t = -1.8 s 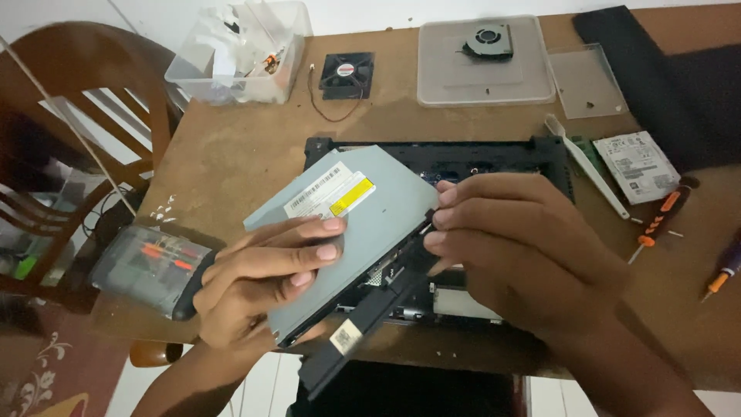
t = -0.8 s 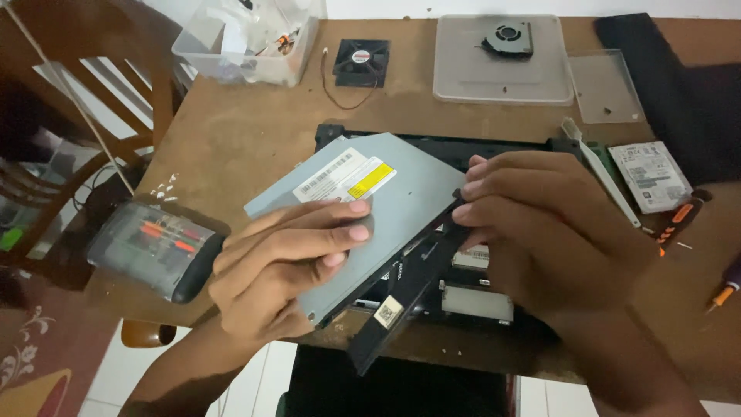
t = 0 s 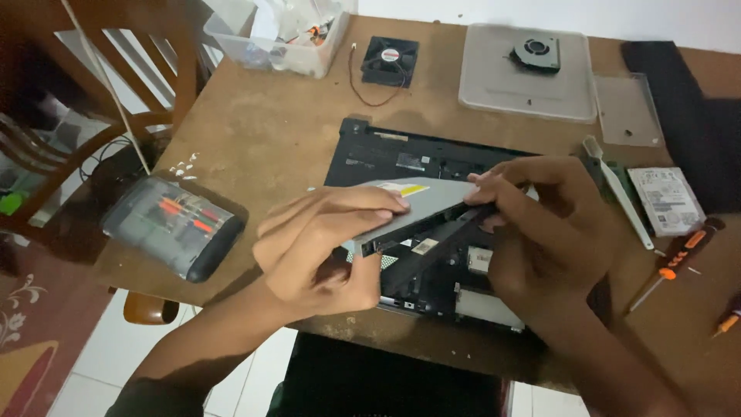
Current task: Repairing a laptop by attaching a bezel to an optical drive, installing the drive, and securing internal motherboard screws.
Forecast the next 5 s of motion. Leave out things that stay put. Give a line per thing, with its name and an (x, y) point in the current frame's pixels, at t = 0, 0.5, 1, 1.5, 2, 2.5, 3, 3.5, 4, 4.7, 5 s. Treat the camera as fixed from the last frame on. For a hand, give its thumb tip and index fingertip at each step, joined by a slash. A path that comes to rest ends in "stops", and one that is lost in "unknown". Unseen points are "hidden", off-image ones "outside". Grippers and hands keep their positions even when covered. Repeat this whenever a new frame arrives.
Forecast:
silver optical drive: (405, 203) (400, 197) (377, 206) (377, 213) (380, 213) (367, 212) (368, 212) (367, 199) (390, 173) (409, 213) (405, 214)
black plastic drive bezel: (434, 244) (441, 225) (448, 255) (439, 288) (438, 301) (448, 293) (433, 281) (452, 262) (481, 208) (463, 202) (459, 202)
left hand: (370, 220)/(380, 219) (370, 225)/(371, 218) (403, 253)/(388, 255) (383, 285)/(350, 302) (378, 294)/(342, 315) (357, 290)/(372, 290) (370, 299)/(352, 308) (389, 315)/(354, 327) (435, 266)/(419, 270) (443, 192)/(427, 168) (428, 190)/(406, 169)
right hand: (523, 195)/(478, 180) (521, 184)/(482, 191) (470, 212)/(481, 205) (496, 247)/(482, 236) (517, 279)/(511, 226) (495, 284)/(493, 237) (484, 253)/(469, 235) (472, 226)/(528, 140) (465, 229)/(443, 181) (448, 220)/(454, 244) (457, 212)/(433, 189)

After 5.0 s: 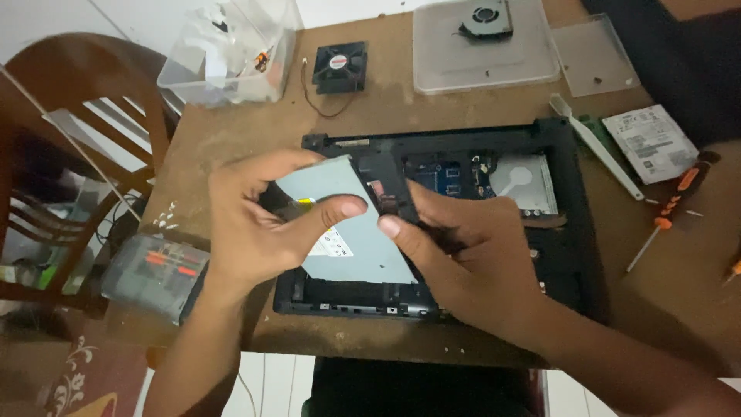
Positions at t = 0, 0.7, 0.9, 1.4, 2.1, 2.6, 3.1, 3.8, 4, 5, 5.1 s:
silver optical drive: (345, 229) (342, 226) (341, 227) (349, 229) (343, 215) (358, 186) (253, 156) (260, 186) (239, 186) stops
black plastic drive bezel: (396, 206) (393, 204) (391, 204) (393, 200) (386, 184) (353, 100) (223, 119) (197, 196) (176, 191) (189, 178) (189, 180)
left hand: (362, 201)/(338, 184) (368, 202)/(341, 184) (370, 200)/(347, 189) (376, 205)/(355, 189) (354, 177)/(346, 166) (303, 165)/(301, 124) (60, 161)/(184, 107) (244, 204)/(256, 178) (221, 196)/(222, 176) (219, 187)/(194, 167) (219, 187)/(195, 168)
right hand: (390, 218)/(372, 197) (392, 220)/(374, 183) (392, 219)/(376, 181) (399, 218)/(387, 208) (395, 208)/(388, 226) (416, 172)/(405, 160) (337, 182)/(299, 137) (299, 225)/(269, 191) (463, 147)/(452, 83) (542, 160)/(574, 107) (543, 163)/(569, 150)

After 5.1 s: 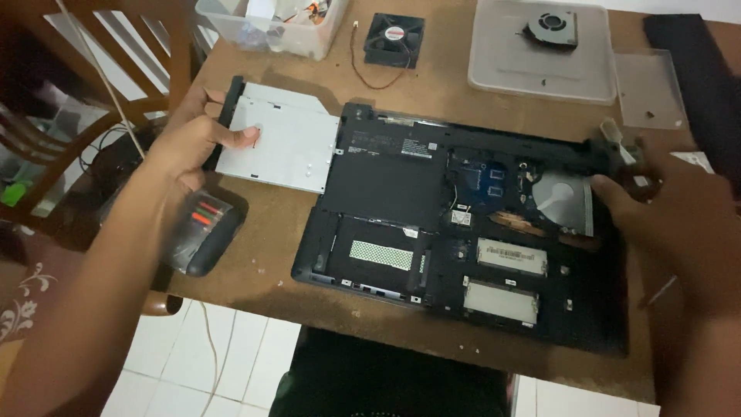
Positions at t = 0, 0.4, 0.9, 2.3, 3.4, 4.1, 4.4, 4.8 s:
silver optical drive: (280, 138) (275, 139) (281, 142) (302, 155) hidden hidden hidden hidden
black plastic drive bezel: (225, 120) (219, 121) (226, 121) (270, 127) hidden hidden hidden hidden
left hand: (256, 135)/(233, 109) (250, 136)/(228, 109) (259, 136)/(236, 109) (294, 148)/(275, 138) (369, 174)/(353, 158) (397, 247)/(358, 155) (393, 228)/(364, 148) (440, 231)/(403, 164)
right hand: (592, 182)/(618, 175) (585, 183)/(611, 185) (583, 183)/(598, 174) (579, 191)/(613, 203) (578, 193)/(622, 208) (612, 189)/(621, 183) (616, 185)/(624, 185) (553, 186)/(552, 161)

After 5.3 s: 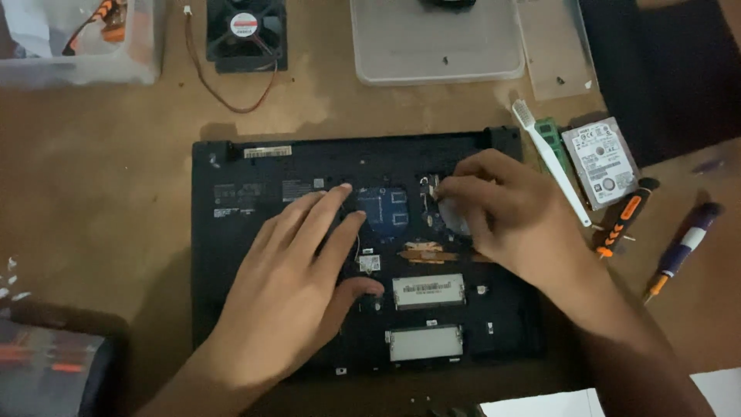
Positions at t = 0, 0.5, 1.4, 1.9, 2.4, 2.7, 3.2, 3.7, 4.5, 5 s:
left hand: (380, 283)/(359, 216) (374, 257)/(350, 208) (377, 259)/(353, 205) (418, 255)/(397, 201) (429, 193)/(425, 192) (433, 191)/(434, 192) (438, 184)/(422, 195) (438, 183)/(441, 181) (437, 193)/(433, 194) (442, 181)/(437, 181)
right hand: (467, 197)/(447, 189) (452, 200)/(451, 185) (461, 198)/(462, 182) (450, 203)/(455, 190) stops

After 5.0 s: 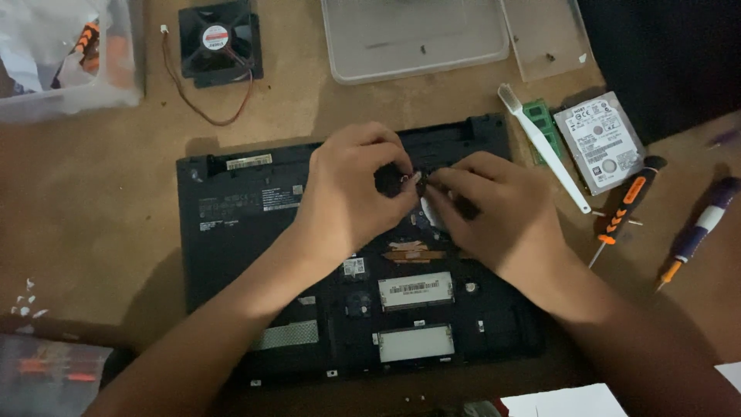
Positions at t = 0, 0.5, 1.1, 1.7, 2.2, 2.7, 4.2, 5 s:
black and orange screwdriver: (622, 211) (622, 211) (622, 211) (622, 211) (622, 211) (622, 211) (622, 211) (642, 90)
left hand: (414, 178)/(407, 178) (415, 179)/(415, 180) (412, 181)/(417, 175) (415, 179)/(412, 184) (417, 181)/(399, 193) (418, 176)/(416, 148) (419, 177)/(411, 172) (415, 183)/(396, 167)
right hand: (428, 194)/(432, 181) (431, 191)/(431, 181) (433, 190)/(433, 176) (434, 189)/(434, 177) (433, 190)/(436, 180) (430, 190)/(437, 185) (647, 116)/(672, 179) (561, 121)/(591, 96)

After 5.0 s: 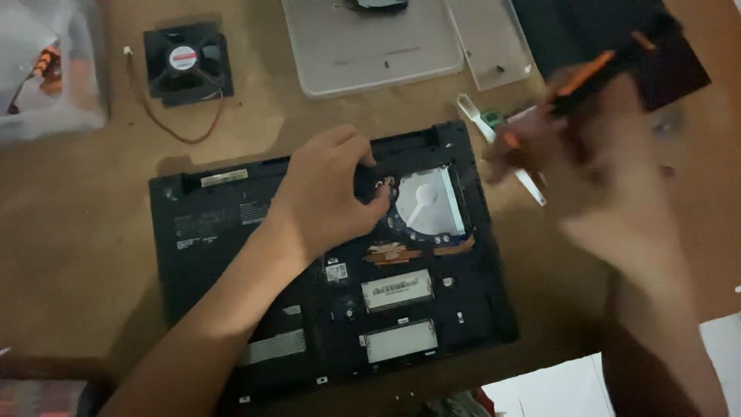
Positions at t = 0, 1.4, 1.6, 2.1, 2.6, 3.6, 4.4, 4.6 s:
black and orange screwdriver: (573, 93) (468, 198) (478, 192) (491, 180) (459, 178) (498, 118) (488, 152) (514, 166)
left hand: (388, 186)/(369, 172) (387, 185)/(369, 176) (386, 184)/(369, 178) (385, 180)/(364, 182) (369, 198)/(372, 173) (376, 190)/(370, 171) (305, 302)/(309, 306) (310, 306)/(325, 277)
right hand: (512, 122)/(534, 99) (432, 211)/(430, 202) (435, 192)/(440, 205) (427, 229)/(437, 193) (422, 195)/(428, 184) (472, 147)/(509, 90) (486, 174)/(498, 164) (504, 157)/(513, 128)

